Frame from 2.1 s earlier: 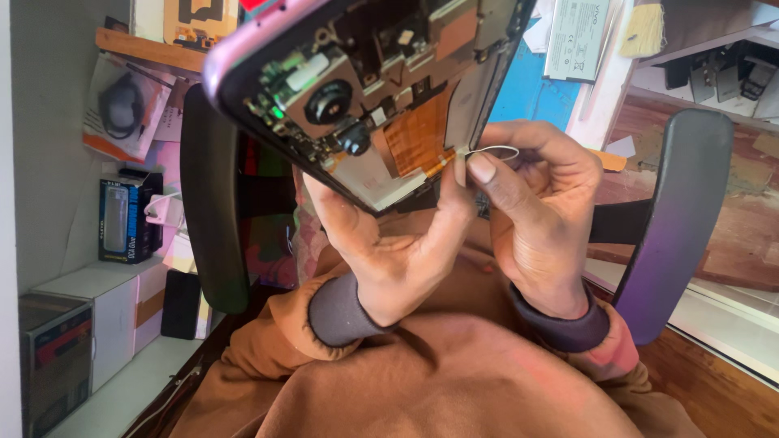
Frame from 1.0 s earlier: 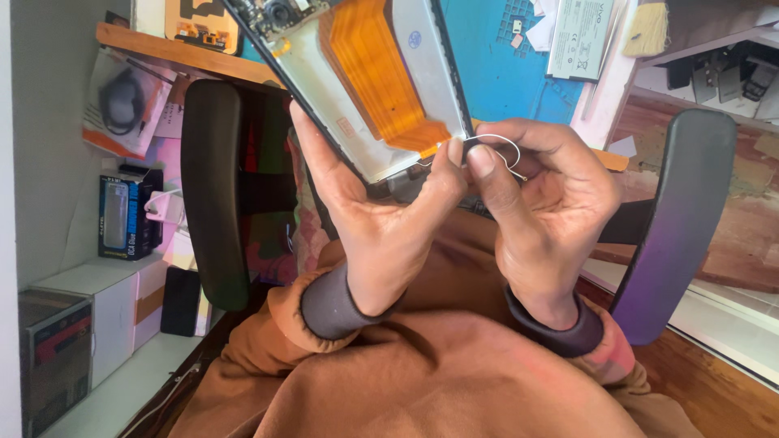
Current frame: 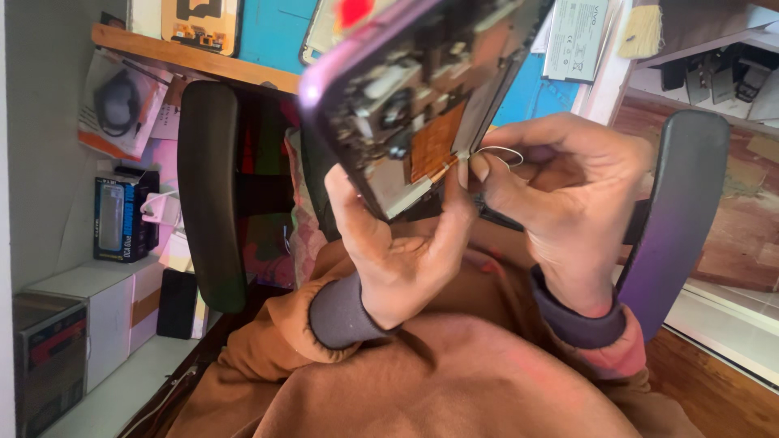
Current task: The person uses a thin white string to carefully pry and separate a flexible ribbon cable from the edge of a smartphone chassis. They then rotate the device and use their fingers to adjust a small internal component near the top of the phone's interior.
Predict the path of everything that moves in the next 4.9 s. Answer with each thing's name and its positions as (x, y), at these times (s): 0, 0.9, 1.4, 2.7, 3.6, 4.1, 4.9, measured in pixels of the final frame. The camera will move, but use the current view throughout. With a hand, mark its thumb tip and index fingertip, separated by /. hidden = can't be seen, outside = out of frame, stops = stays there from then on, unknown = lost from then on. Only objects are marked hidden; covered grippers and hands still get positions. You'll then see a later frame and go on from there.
opened purple smartphone: (420, 97) (395, 77) (431, 94) (432, 104) (471, 88) (516, 101) (542, 83)
thin white string: (509, 151) (503, 131) (513, 148) (515, 152) (532, 136) (530, 139) (516, 145)
left hand: (465, 176)/(378, 147) (459, 161)/(377, 103) (466, 182)/(395, 146) (465, 192)/(387, 171) (471, 172)/(426, 125) (466, 178)/(463, 129) (462, 164)/(475, 109)
right hand: (479, 163)/(496, 131) (508, 151)/(509, 121) (489, 166)/(498, 153) (489, 173)/(501, 152) (504, 148)/(510, 135) (503, 151)/(534, 109) (495, 162)/(508, 105)

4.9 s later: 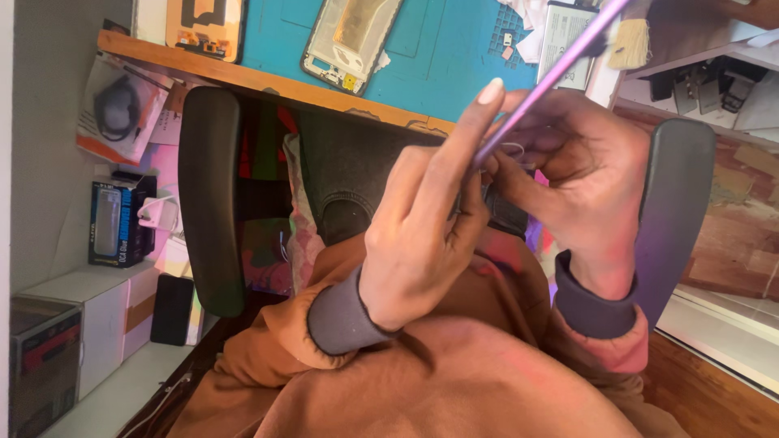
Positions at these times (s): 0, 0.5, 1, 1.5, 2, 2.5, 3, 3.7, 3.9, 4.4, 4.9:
opened purple smartphone: (542, 88) (546, 96) (545, 99) (550, 113) (562, 110) (523, 109) (454, 66) (483, 97) (515, 113) (541, 104) (534, 103)
thin white string: (516, 147) (527, 134) (523, 138) hidden hidden hidden (491, 137) (500, 146) (512, 152) hidden hidden
left hand: (463, 166)/(478, 111) (465, 176)/(485, 121) (465, 171)/(470, 132) (473, 178)/(460, 138) (481, 187)/(468, 138) (473, 181)/(458, 136) (460, 158)/(433, 140) (435, 209)/(446, 129) (460, 208)/(462, 140) (476, 191)/(472, 149) (456, 202)/(473, 151)
right hand: (495, 163)/(508, 108) (512, 139)/(509, 106) (499, 140)/(505, 125) (487, 149)/(499, 131) (498, 150)/(509, 116) (524, 119)/(552, 66) (481, 169)/(497, 92) (486, 160)/(491, 143) (492, 167)/(500, 148) (477, 167)/(488, 140) (484, 148)/(501, 135)

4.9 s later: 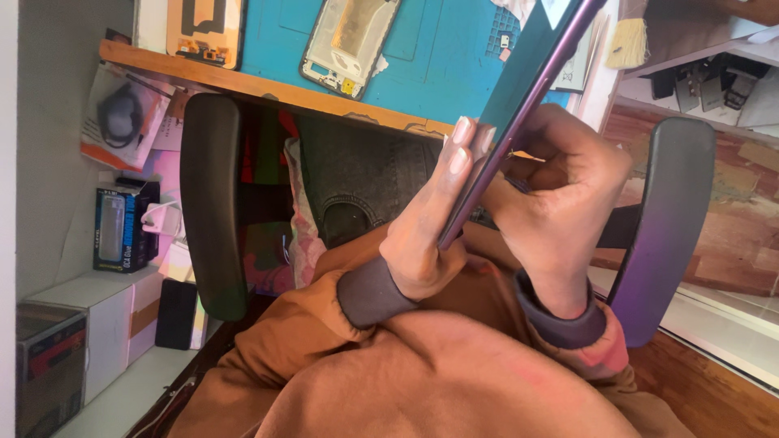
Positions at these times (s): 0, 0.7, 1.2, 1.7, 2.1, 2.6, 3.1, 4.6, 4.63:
opened purple smartphone: (521, 103) (518, 104) (507, 107) (523, 117) (527, 127) (505, 122) (488, 130) (474, 156) (474, 156)
left hand: (449, 203)/(461, 151) (460, 200)/(462, 164) (437, 214)/(452, 167) (442, 219)/(458, 187) (448, 233)/(461, 195) (468, 267)/(400, 167) (498, 141)/(515, 104) stops
right hand: (474, 148)/(489, 135) (491, 121)/(498, 118) (502, 99)/(492, 104) (516, 95)/(502, 125) (541, 85)/(517, 92) (550, 103)/(545, 81) (536, 134)/(543, 115) (521, 140)/(513, 121) (522, 142)/(513, 122)

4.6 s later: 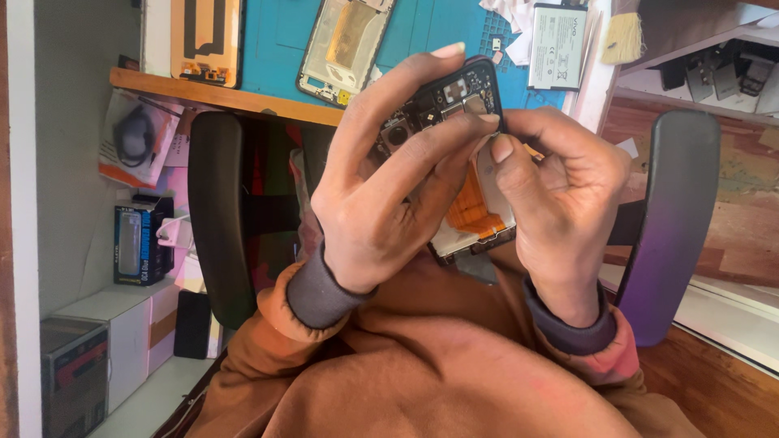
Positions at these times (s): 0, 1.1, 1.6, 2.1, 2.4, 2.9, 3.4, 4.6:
left hand: (473, 137)/(478, 110) (470, 124)/(477, 104) (469, 127)/(438, 59) (470, 133)/(435, 64) (475, 130)/(436, 64) (477, 107)/(446, 61) (484, 115)/(445, 62) (476, 140)/(447, 66)
right hand: (497, 142)/(490, 123) (492, 131)/(490, 135) (491, 135)/(486, 130) (493, 135)/(486, 127) (493, 135)/(488, 133) (493, 130)/(487, 122) (490, 133)/(481, 121) (525, 128)/(497, 154)

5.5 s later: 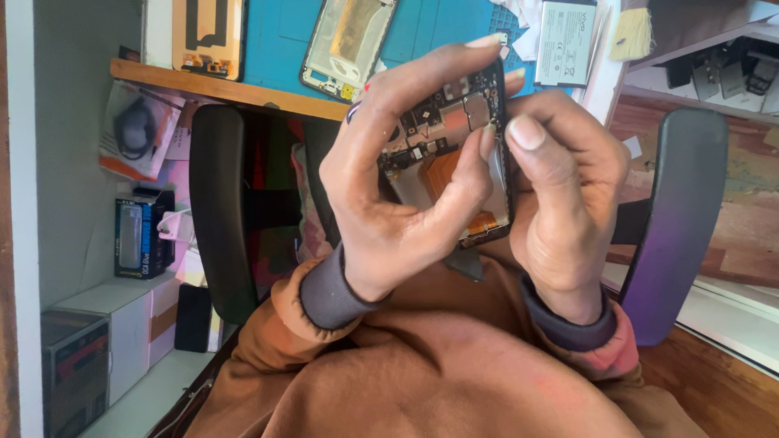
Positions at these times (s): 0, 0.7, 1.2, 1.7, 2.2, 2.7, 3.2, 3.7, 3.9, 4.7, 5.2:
opened purple smartphone: (448, 152) (447, 149) (432, 153) (428, 156) (434, 156) (437, 157) (441, 160) (446, 166) (444, 169) (432, 177) (432, 192)
thin white string: (493, 127) (483, 123) (475, 121) (475, 136) (481, 149) (483, 161) hidden hidden hidden hidden hidden
left hand: (479, 136)/(458, 77) (479, 127)/(460, 80) (466, 124)/(444, 59) (463, 130)/(440, 76) (467, 141)/(453, 93) (471, 149)/(458, 100) (469, 157)/(469, 113) (477, 154)/(480, 117) (476, 156)/(481, 119) (469, 160)/(462, 124) (459, 160)/(478, 131)
right hand: (530, 128)/(500, 154) (514, 128)/(515, 111) (501, 115)/(497, 107) (497, 123)/(499, 95) (500, 125)/(512, 101) (503, 132)/(517, 104) (506, 137)/(523, 113) (509, 139)/(527, 118) (507, 137)/(527, 121) (493, 144)/(512, 120) (492, 148)/(510, 131)

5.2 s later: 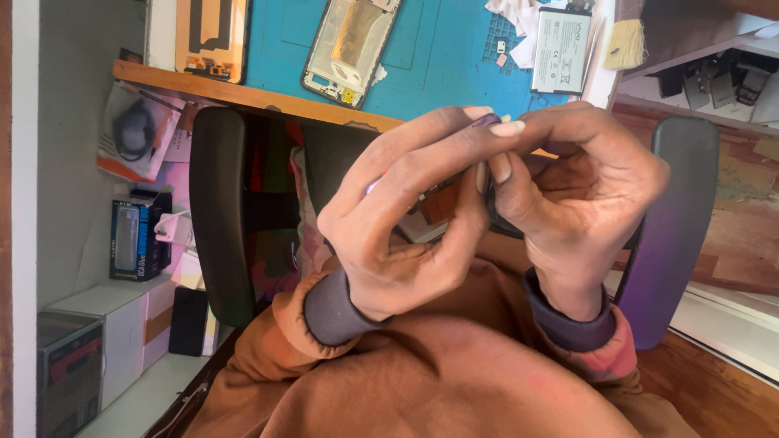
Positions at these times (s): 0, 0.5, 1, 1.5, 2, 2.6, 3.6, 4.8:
opened purple smartphone: (438, 195) (430, 171) stops
left hand: (465, 164)/(486, 136) (446, 142)/(437, 99) (447, 144)/(433, 99) (451, 143)/(438, 98) (454, 139)/(441, 93) (455, 143)/(442, 93) stops
right hand: (497, 153)/(514, 136) (491, 139)/(494, 113) (466, 155)/(487, 112) (470, 150)/(491, 110) (471, 148)/(491, 109) (472, 151)/(493, 111) stops

